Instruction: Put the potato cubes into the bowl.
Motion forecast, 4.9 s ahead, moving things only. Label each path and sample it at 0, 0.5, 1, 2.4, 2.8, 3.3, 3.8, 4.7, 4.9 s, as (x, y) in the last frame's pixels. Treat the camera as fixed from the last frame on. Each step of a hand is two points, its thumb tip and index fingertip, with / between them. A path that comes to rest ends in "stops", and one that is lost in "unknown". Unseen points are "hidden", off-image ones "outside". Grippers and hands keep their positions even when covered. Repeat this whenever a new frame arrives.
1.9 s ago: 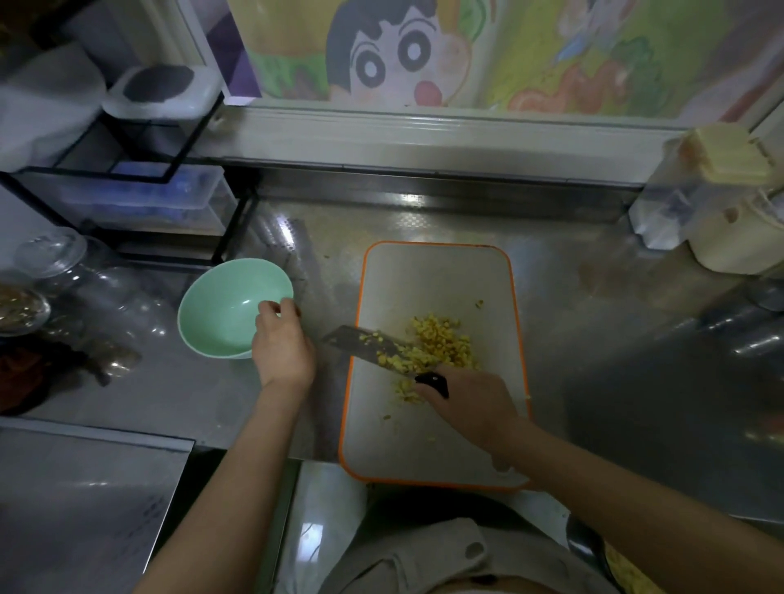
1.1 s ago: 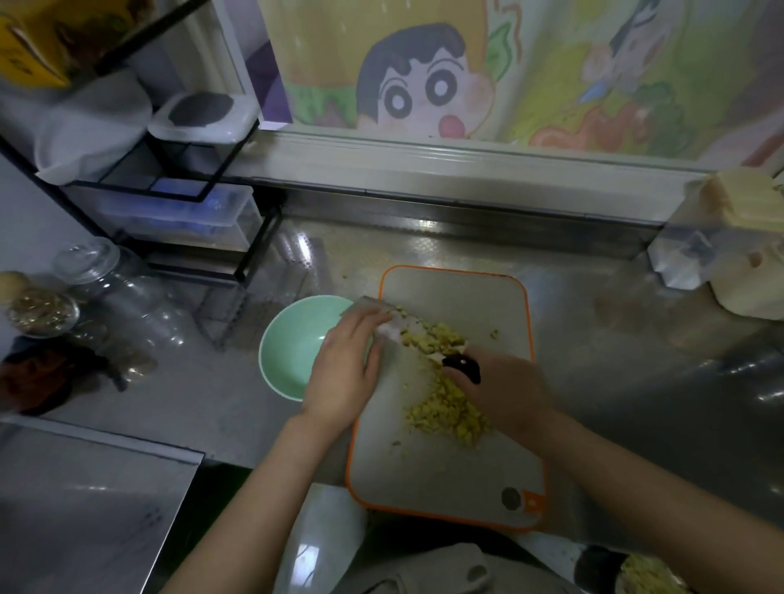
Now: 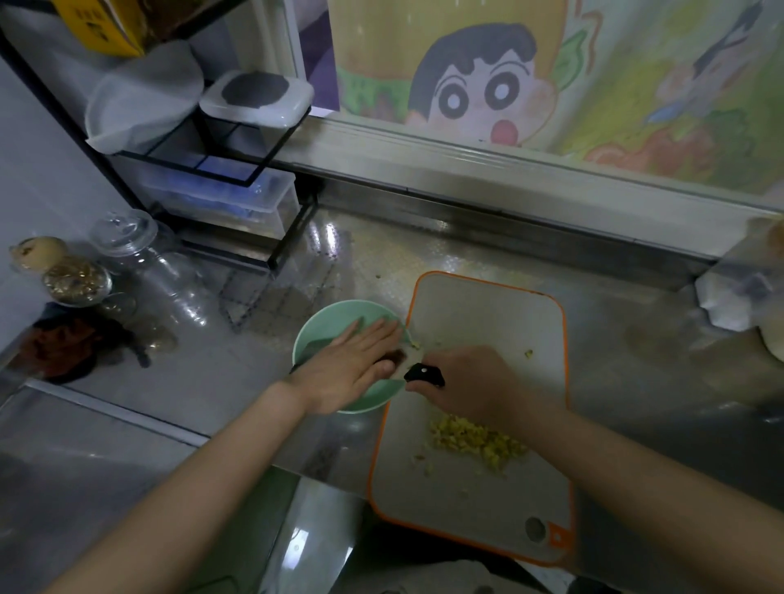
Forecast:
cleaver with black handle: (386, 365) (395, 361) (405, 362) (447, 374) (483, 358) (569, 387) (545, 443) (539, 430) (541, 430)
yellow potato cubes: (477, 436) (477, 436) (477, 436) (477, 436) (477, 436) (477, 436) (477, 436) (536, 392) (544, 386)
left hand: (393, 364)/(403, 323) (383, 369)/(394, 329) (391, 386)/(400, 341) (390, 369)/(387, 340) (386, 343)/(376, 317) (439, 407)/(428, 382) (466, 410)/(460, 379) (505, 388)/(500, 360) (517, 381)/(509, 352)
right hand: (403, 379)/(424, 369) (406, 379)/(432, 372) (421, 383)/(439, 376) (463, 396)/(471, 381) (499, 381)/(525, 407) (585, 425)/(588, 459) (570, 481)/(553, 507) (549, 452)/(547, 485) (553, 449)/(551, 485)

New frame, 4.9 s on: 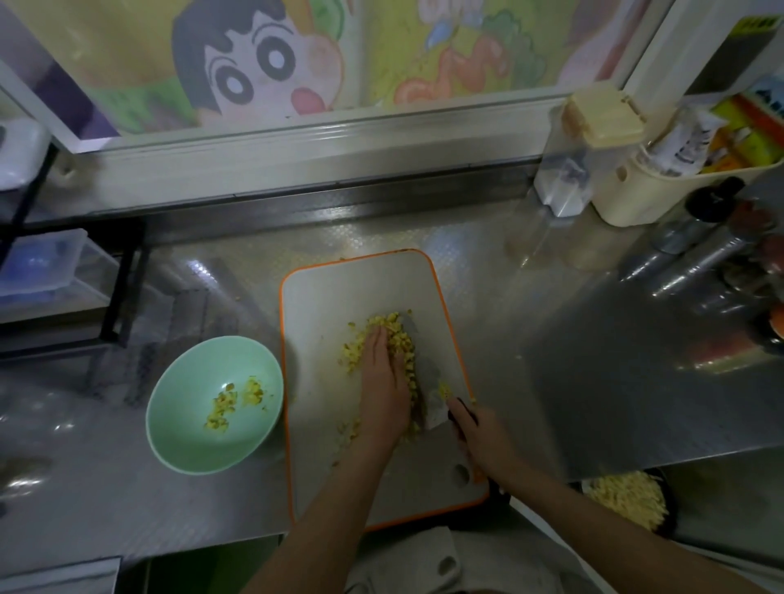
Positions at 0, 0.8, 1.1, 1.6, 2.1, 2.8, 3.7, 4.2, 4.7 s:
cleaver with black handle: (430, 386) (346, 398) (291, 410) (261, 409) (257, 402) (268, 405) (281, 390) (306, 389) (337, 400)
yellow potato cubes: (394, 355) (301, 355) (244, 374) (249, 390) (227, 398) stops
left hand: (394, 350)/(380, 325) (303, 365)/(277, 341) (245, 383)/(217, 369) (220, 385)/(221, 377) (257, 393)/(251, 363) (234, 387)/(224, 366) (233, 418)/(229, 414) (245, 422)/(239, 412) (267, 482)/(262, 470)
right hand: (447, 398)/(453, 434) (368, 403)/(395, 445) (305, 409)/(343, 446) (274, 390)/(287, 414) (266, 381)/(273, 405) (277, 381)/(310, 406) (304, 380)/(326, 417) (334, 388)/(346, 426) (363, 410)/(369, 446)

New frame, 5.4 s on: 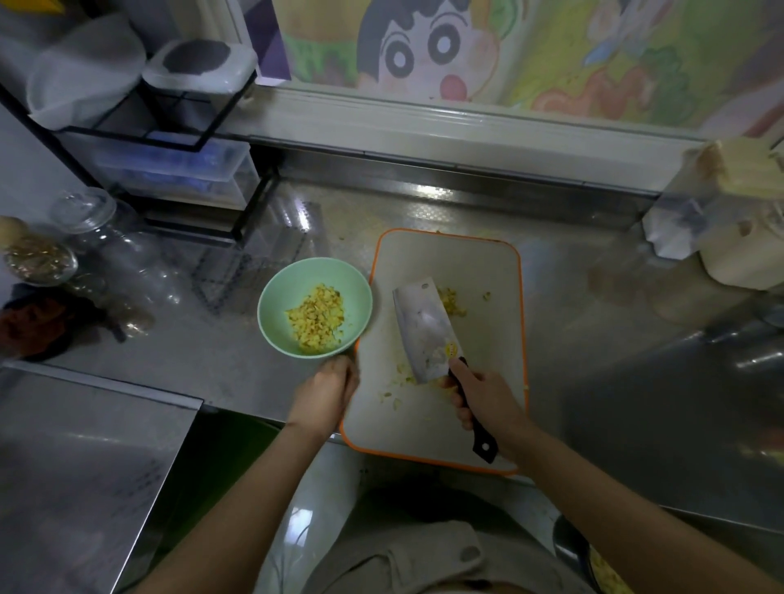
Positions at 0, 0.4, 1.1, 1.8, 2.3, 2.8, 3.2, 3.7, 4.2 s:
cleaver with black handle: (431, 338) (443, 324) (500, 234) (489, 231) (488, 229) (458, 211) (425, 204) (428, 209) (496, 262)
left hand: (355, 368)/(344, 376) (331, 327)/(330, 322) (429, 243)/(427, 236) (446, 229)/(428, 235) (447, 225)/(438, 234) (360, 214)/(356, 222) (345, 241)/(339, 239) (344, 236)/(336, 238) (410, 267)/(414, 266)
right hand: (450, 358)/(443, 386) (459, 344)/(453, 375) (499, 260)/(506, 291) (495, 254)/(503, 280) (493, 251)/(502, 277) (465, 243)/(470, 262) (433, 236)/(438, 254) (434, 241)/(440, 263) (511, 284)/(523, 300)

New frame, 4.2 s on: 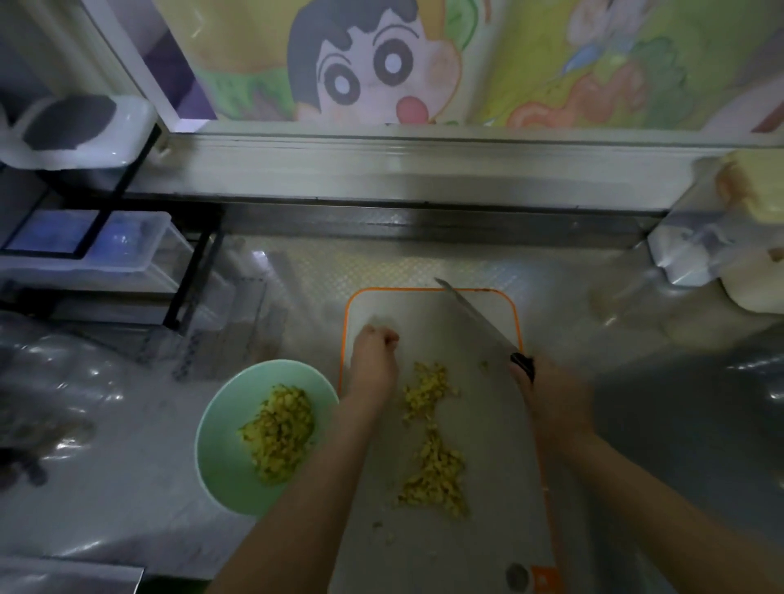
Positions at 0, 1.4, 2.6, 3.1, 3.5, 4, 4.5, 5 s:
cleaver with black handle: (489, 328) (468, 405) (507, 488) (477, 483) (484, 469) (410, 435) (313, 459) (304, 442)
left hand: (386, 343)/(392, 337) (399, 444)/(400, 415) (402, 452)/(402, 425) (440, 439)/(435, 408) (463, 410)/(452, 381) (382, 379)/(380, 353) (295, 399)/(299, 382) (274, 414)/(281, 409)
right hand: (511, 359)/(528, 373) (503, 438)/(518, 446) (556, 521)/(545, 572) (507, 516)/(504, 575) (514, 492)/(507, 555) (446, 459)/(443, 530) (344, 468)/(348, 541) (344, 453)/(349, 517)

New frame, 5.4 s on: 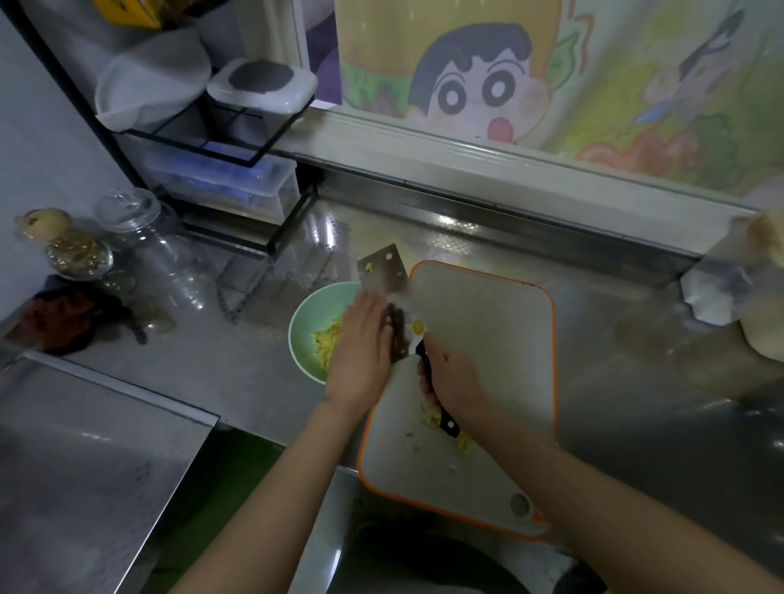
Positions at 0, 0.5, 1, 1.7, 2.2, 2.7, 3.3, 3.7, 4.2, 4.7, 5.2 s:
cleaver with black handle: (399, 311) (400, 319) (420, 323) (417, 301) (407, 311) (420, 333) (494, 339) (487, 399) (523, 405) (494, 452) (447, 455)
left hand: (386, 321)/(380, 293) (372, 315)/(357, 289) (383, 314)/(375, 285) (400, 324)/(399, 292) (368, 329)/(357, 302) (355, 330)/(337, 310) (416, 349)/(419, 328) (409, 401)/(398, 375) (422, 409)/(413, 379) (430, 408)/(426, 381) (424, 406)/(421, 379)
right hand: (428, 332)/(420, 375) (436, 336)/(432, 380) (455, 342)/(451, 385) (446, 320)/(438, 364) (441, 322)/(439, 367) (459, 342)/(466, 389) (524, 375)/(520, 400) (518, 430)/(527, 436) (557, 455)/(550, 464) (525, 503)/(516, 529) (457, 508)/(447, 528)

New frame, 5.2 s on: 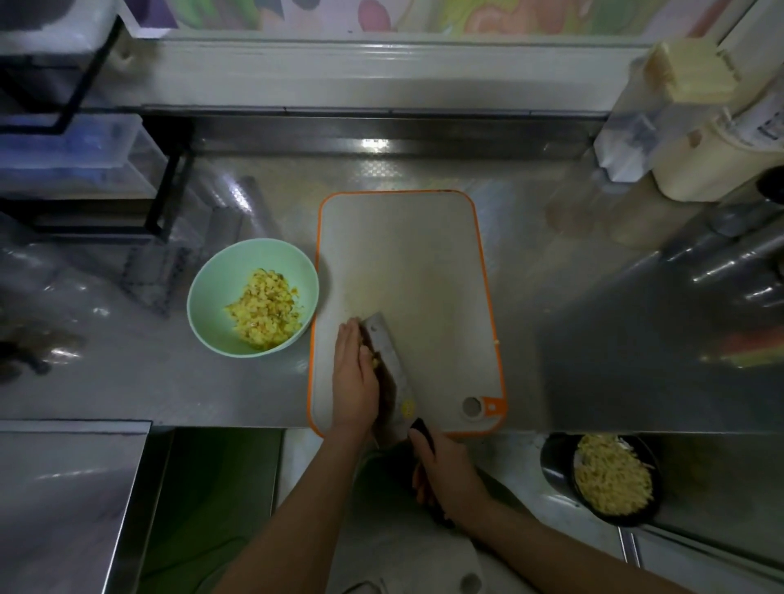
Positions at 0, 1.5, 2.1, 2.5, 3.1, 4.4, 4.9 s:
cleaver with black handle: (392, 386) (284, 267) (293, 251) (297, 263) (380, 233) (440, 335) (415, 309)
left hand: (360, 347)/(352, 321) (257, 287)/(257, 265) (258, 282)/(238, 263) (262, 272)/(247, 255) (290, 287)/(290, 261) (370, 346)/(367, 333) (327, 362)/(329, 350)
right hand: (411, 430)/(405, 450) (319, 293)/(325, 324) (331, 279)/(336, 312) (337, 283)/(341, 318) (412, 269)/(416, 286) (473, 392)/(470, 363) (450, 362)/(450, 337)

